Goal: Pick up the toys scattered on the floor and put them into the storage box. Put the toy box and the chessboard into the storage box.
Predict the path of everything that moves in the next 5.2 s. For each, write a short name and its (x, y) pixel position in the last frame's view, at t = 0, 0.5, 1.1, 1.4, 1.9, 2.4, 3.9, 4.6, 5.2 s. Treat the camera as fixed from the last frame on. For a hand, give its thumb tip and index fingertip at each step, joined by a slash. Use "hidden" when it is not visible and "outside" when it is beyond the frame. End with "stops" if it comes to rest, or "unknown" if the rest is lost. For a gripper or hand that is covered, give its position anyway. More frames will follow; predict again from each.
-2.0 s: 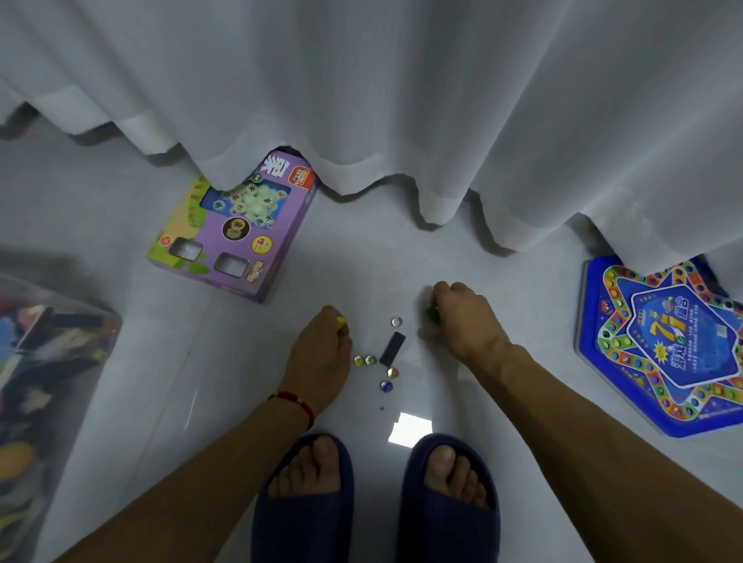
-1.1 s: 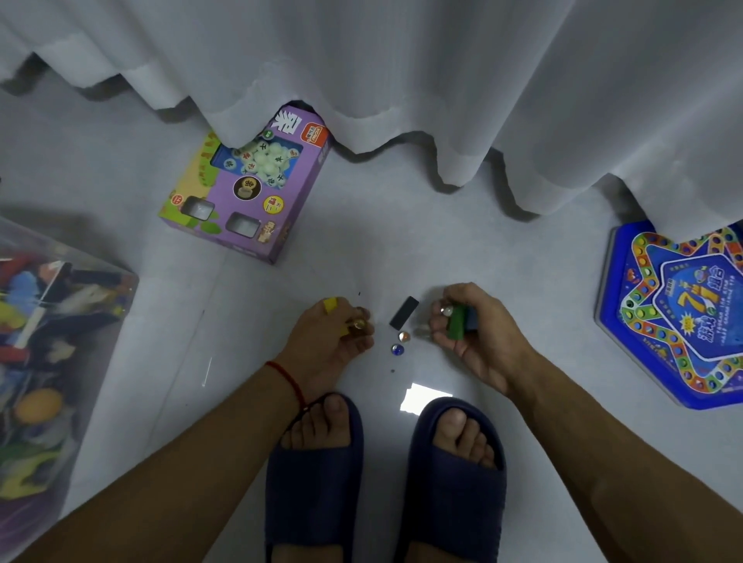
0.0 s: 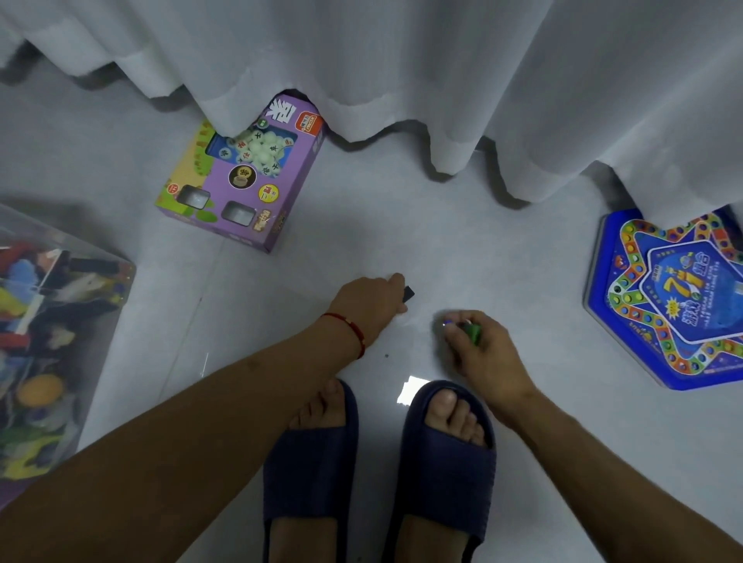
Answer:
purple toy box: (243, 174) (243, 174) (243, 174) (239, 175) (197, 206) outside outside stops
blue hexagonal chessboard: (679, 293) (679, 293) hidden hidden hidden hidden (730, 304) (400, 269) outside
yellow toy pieces: (270, 296) outside hidden hidden hidden hidden hidden hidden hidden
green and blue toy blocks: (470, 332) (274, 347) hidden hidden hidden hidden hidden hidden hidden
flat black toy block: (406, 294) (30, 342) hidden hidden hidden hidden hidden hidden hidden
blue marble: (447, 325) (205, 360) hidden hidden hidden hidden hidden hidden hidden
left hand: (401, 305)/(386, 295) (53, 311)/(60, 353) outside outside outside outside (445, 268)/(457, 172) outside outside
right hand: (453, 324)/(446, 320) (192, 309)/(187, 322) outside (238, 254)/(238, 218) (190, 260)/(212, 245) unknown

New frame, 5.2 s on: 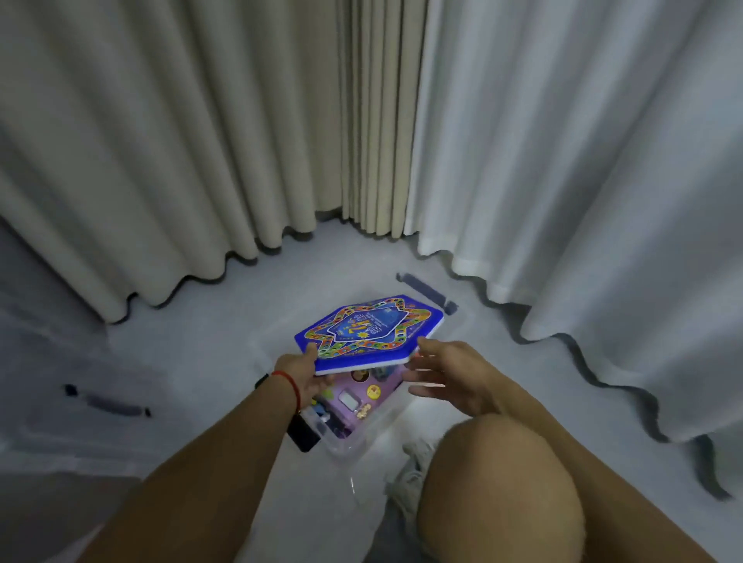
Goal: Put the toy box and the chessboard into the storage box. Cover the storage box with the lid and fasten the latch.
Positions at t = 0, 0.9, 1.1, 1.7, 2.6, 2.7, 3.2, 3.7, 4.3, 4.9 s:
blue hexagonal chessboard: (369, 329) (382, 348) stops
clear plastic storage box: (354, 383) (354, 383) (354, 383) (354, 383) (354, 383) (354, 383) (354, 383) (378, 384) (394, 381) (346, 295)
clear lid with black handle: (99, 400) (99, 400) (73, 409) (199, 327) (365, 329) (365, 332) (363, 340) (380, 351) (387, 354) (320, 252)
left hand: (319, 348)/(325, 362) (208, 368)/(214, 345) (55, 413)/(34, 390) (233, 280)/(221, 259) (407, 329)/(393, 307) (407, 335)/(394, 314) (405, 342)/(393, 315) (330, 358)/(327, 329) (298, 363)/(279, 376) (208, 303)/(208, 310)
right hand: (416, 343)/(409, 357) (377, 342)/(368, 332) (283, 313)/(274, 306) (312, 341)/(295, 330) (449, 294)/(463, 287) (439, 281)/(450, 286) (426, 281)/(441, 288) (467, 329)/(480, 339) (470, 339)/(486, 349) (427, 214)/(429, 206)

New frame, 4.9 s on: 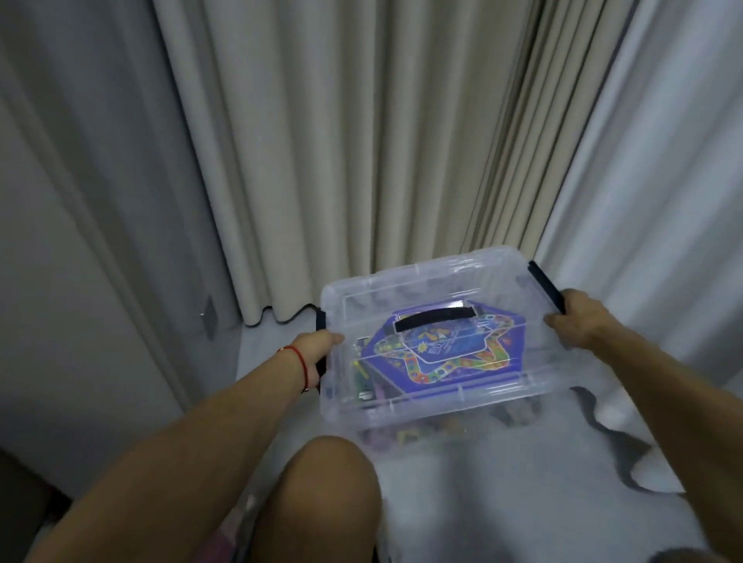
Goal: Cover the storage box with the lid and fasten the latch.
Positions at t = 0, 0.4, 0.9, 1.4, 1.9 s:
clear plastic storage box: (443, 366) (382, 343) (306, 372) (283, 364) (282, 348)
clear lid with black handle: (437, 323) (360, 300) (301, 330) (282, 323) (279, 308)
left hand: (342, 341)/(339, 346) (281, 325)/(296, 337) (272, 366)/(288, 375) (282, 366)/(286, 371) (280, 370)/(280, 370)
right hand: (549, 319)/(553, 310) (443, 267)/(447, 262) (340, 282)/(333, 276) (311, 307)/(319, 293) (324, 315)/(322, 299)

